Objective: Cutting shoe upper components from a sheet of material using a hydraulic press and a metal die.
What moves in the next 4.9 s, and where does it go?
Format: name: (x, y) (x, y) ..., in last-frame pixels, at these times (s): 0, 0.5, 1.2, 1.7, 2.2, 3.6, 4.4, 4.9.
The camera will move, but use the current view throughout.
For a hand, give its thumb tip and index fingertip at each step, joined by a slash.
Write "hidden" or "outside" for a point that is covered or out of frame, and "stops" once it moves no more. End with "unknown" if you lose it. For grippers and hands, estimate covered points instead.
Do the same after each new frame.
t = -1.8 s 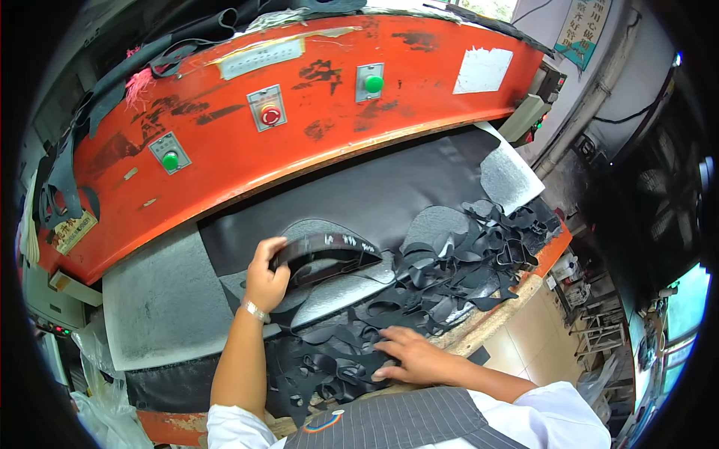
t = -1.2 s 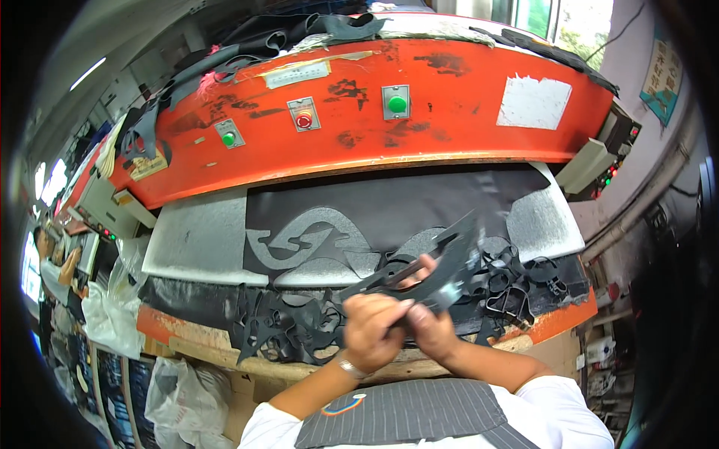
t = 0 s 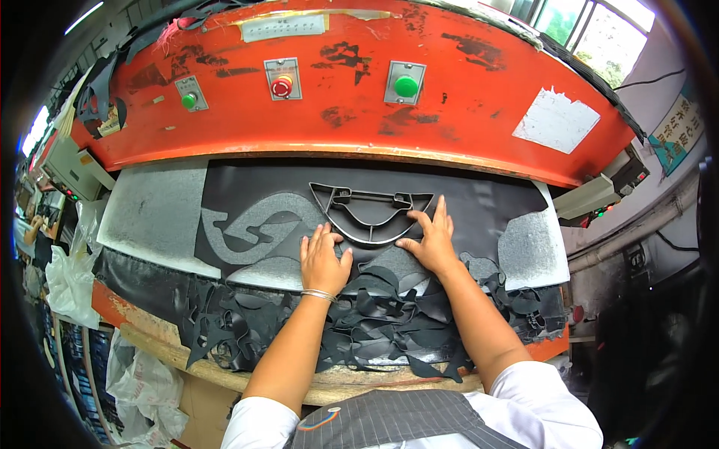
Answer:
large curved metal cutting die: (371, 212) (380, 214) hidden hidden (370, 211) (457, 228) (398, 214) (404, 209)
sliding press table with cutting board: (331, 281) (331, 281) (331, 281) (336, 286) (349, 293) stops
left hand: (348, 252)/(337, 240) (358, 257)/(347, 246) (163, 184)/(166, 203) (349, 367)/(342, 362) (345, 324)/(340, 326) (426, 272)/(421, 228) (310, 273)/(304, 244) (320, 228)/(318, 220)
right hand: (398, 244)/(411, 213) (406, 250)/(420, 230) (417, 208)/(435, 202) (391, 377)/(393, 359) (390, 269)/(385, 262) (494, 220)/(494, 225) (428, 203)/(433, 203) (439, 251)/(448, 207)

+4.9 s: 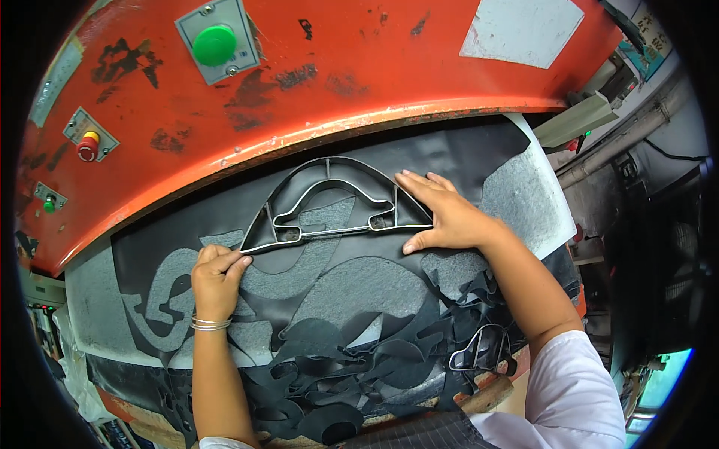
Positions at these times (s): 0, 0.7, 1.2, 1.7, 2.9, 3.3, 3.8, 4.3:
large curved metal cutting die: (335, 207) (332, 206) (323, 226) (323, 226) (323, 226) (291, 211) (351, 192) (439, 163)
left hand: (246, 262)/(241, 254) (246, 263)/(239, 257) (133, 251)/(142, 251) (78, 289)/(96, 307) (318, 396)/(306, 402) (328, 407)/(317, 412) (352, 395)/(340, 398) (372, 390)/(358, 391)
right hand: (404, 242)/(400, 175) (405, 236)/(400, 176) (388, 234)/(399, 172) (329, 232)/(361, 208) (406, 368)/(399, 355) (282, 181)/(281, 175) (365, 120)/(367, 113) (478, 172)/(482, 171)

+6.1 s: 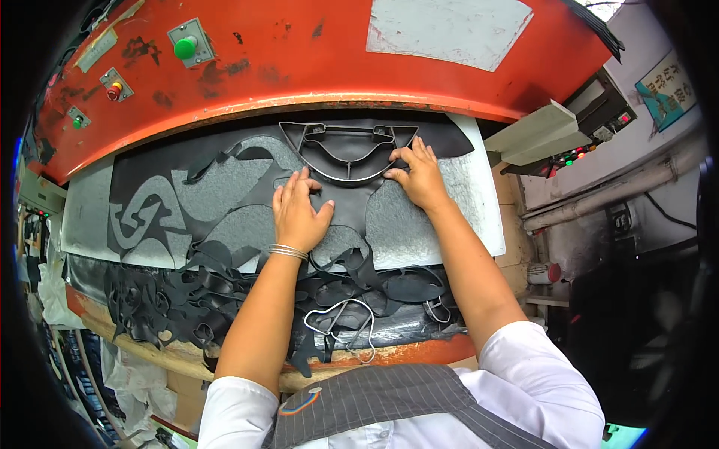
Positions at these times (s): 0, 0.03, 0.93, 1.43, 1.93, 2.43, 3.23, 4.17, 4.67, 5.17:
large curved metal cutting die: (348, 149) (347, 150) (317, 173) (317, 173) (317, 173) (317, 173) (354, 152) outside (212, 351) (192, 359)
sliding press table with cutting board: (281, 258) (281, 258) (281, 258) (281, 258) (247, 261) (239, 243) stops
black cut shoe upper pieces: hidden hidden hidden hidden hidden hidden (270, 350) (248, 406) (237, 367) (242, 400)
left hand: (327, 205)/(314, 187) (327, 205)/(314, 187) (265, 173)/(249, 151) (83, 179)/(83, 170) (241, 309)/(233, 277) (213, 309)/(210, 301) (254, 335)/(267, 324) (255, 408)/(230, 390) (238, 377)/(219, 356) (230, 398)/(230, 389)
right hand: (384, 175)/(394, 158) (384, 175)/(395, 158) (420, 182)/(441, 154) (197, 146)/(214, 116) (336, 359)/(333, 338) (326, 347)/(322, 328) (337, 176)/(346, 148) (270, 434)/(241, 417) (261, 302)/(246, 279) (244, 315)/(249, 304)

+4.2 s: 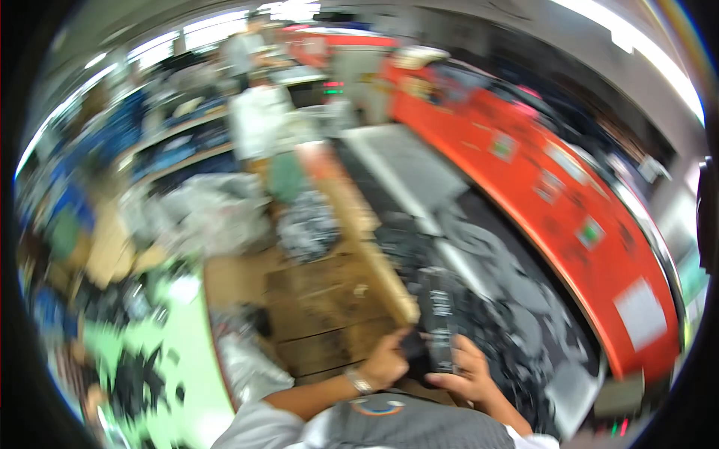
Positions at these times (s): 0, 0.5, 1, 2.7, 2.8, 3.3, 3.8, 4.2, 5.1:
large curved metal cutting die: (438, 322) (489, 313) (469, 299) (492, 304) (499, 293) stops
small oval metal cutting die: hidden hidden hidden hidden hidden (534, 414) (519, 429) (559, 362) (541, 319)
black cut shoe upper pieces: (413, 352) (440, 332) (409, 345) hidden hidden hidden hidden hidden hidden
left hand: (412, 359)/(430, 334) (432, 336)/(437, 314) (417, 335)/(422, 332) (289, 238)/(295, 236) (348, 235)/(351, 233) (455, 296)/(469, 279) (435, 299)/(438, 289) (433, 301)/(435, 294) (434, 315)/(437, 309)
right hand: (432, 381)/(432, 352) (520, 331)/(518, 316) (503, 325)/(494, 324) (447, 315)/(460, 314) (450, 311)/(463, 307) (503, 396)/(514, 396) (506, 439)/(511, 440) (544, 375)/(547, 379) (533, 327)/(546, 321)

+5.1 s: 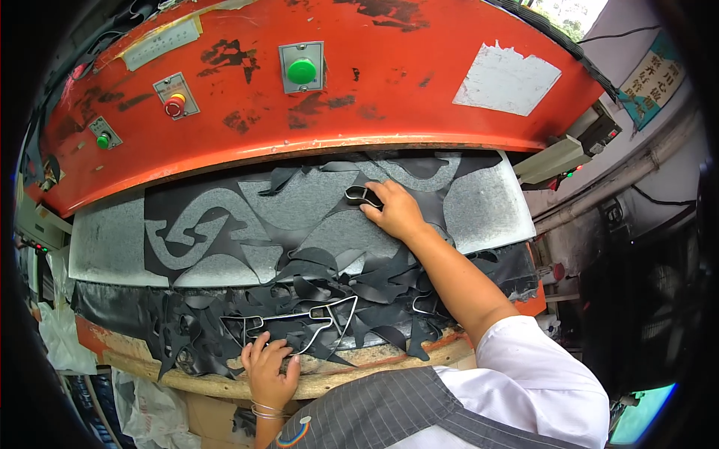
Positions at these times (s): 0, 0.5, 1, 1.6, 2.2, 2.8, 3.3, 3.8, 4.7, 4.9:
small oval metal cutting die: (363, 198) (367, 199) hidden hidden (355, 193) (392, 202) (396, 207) (426, 202) stops
sliding press table with cutting board: (309, 281) (309, 281) (309, 281) (304, 288) (316, 276) (316, 276) (316, 276) (316, 276) (304, 252) (305, 251)
left hand: (294, 359)/(287, 353) (294, 361)/(287, 354) (118, 209)/(90, 206) (265, 366)/(261, 366) (278, 276)/(276, 266) (356, 229)/(359, 216) (371, 238)/(370, 224) (122, 186)/(101, 190) (256, 341)/(249, 349) (255, 353)/(249, 362)
right hand: (367, 209)/(371, 185) (375, 216)/(378, 189) (335, 169)/(362, 138) (364, 377)/(361, 348) (357, 261)/(365, 233) (390, 219)/(393, 194) (396, 221)/(400, 195) (319, 157)/(345, 132) (355, 353)/(351, 336) (379, 255)/(386, 229)

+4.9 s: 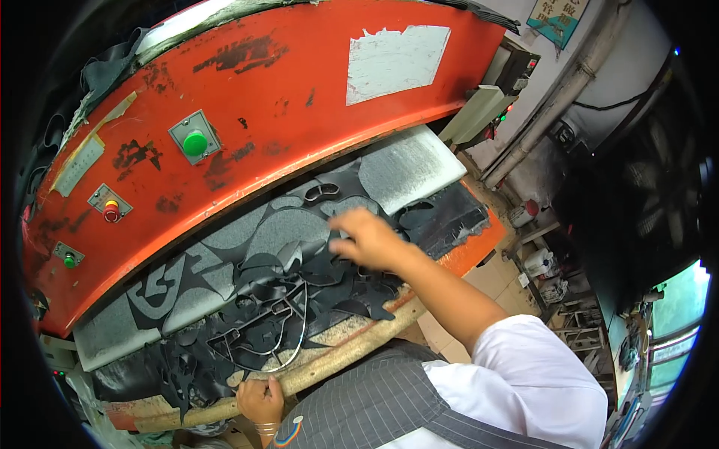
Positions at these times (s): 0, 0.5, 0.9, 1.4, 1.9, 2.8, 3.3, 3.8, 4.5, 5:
small oval metal cutting die: (322, 193) (348, 185) (348, 192) (352, 194) (365, 183) (380, 171) (234, 281) (195, 312) (181, 313) hidden
sliding press table with cutting board: (286, 275) (293, 293) (293, 293) (293, 293) (293, 293) (259, 313) (246, 321) stops
left hand: (271, 380)/(269, 389) (277, 398)/(269, 393) (279, 396)/(277, 403) (151, 325)/(138, 319) (149, 337)/(144, 331) (300, 385)/(295, 385) (186, 328)/(176, 316) (199, 321)/(167, 305) (180, 331)/(158, 312) (128, 324)/(131, 331)
right hand: (335, 254)/(333, 228) (353, 197)/(359, 184) (360, 213)/(356, 184) (315, 223)/(321, 184) (256, 235)/(268, 218) (382, 180)/(389, 166) (251, 266)/(227, 269) (212, 317)/(189, 292) (203, 332)/(187, 297) (334, 137)/(386, 108)

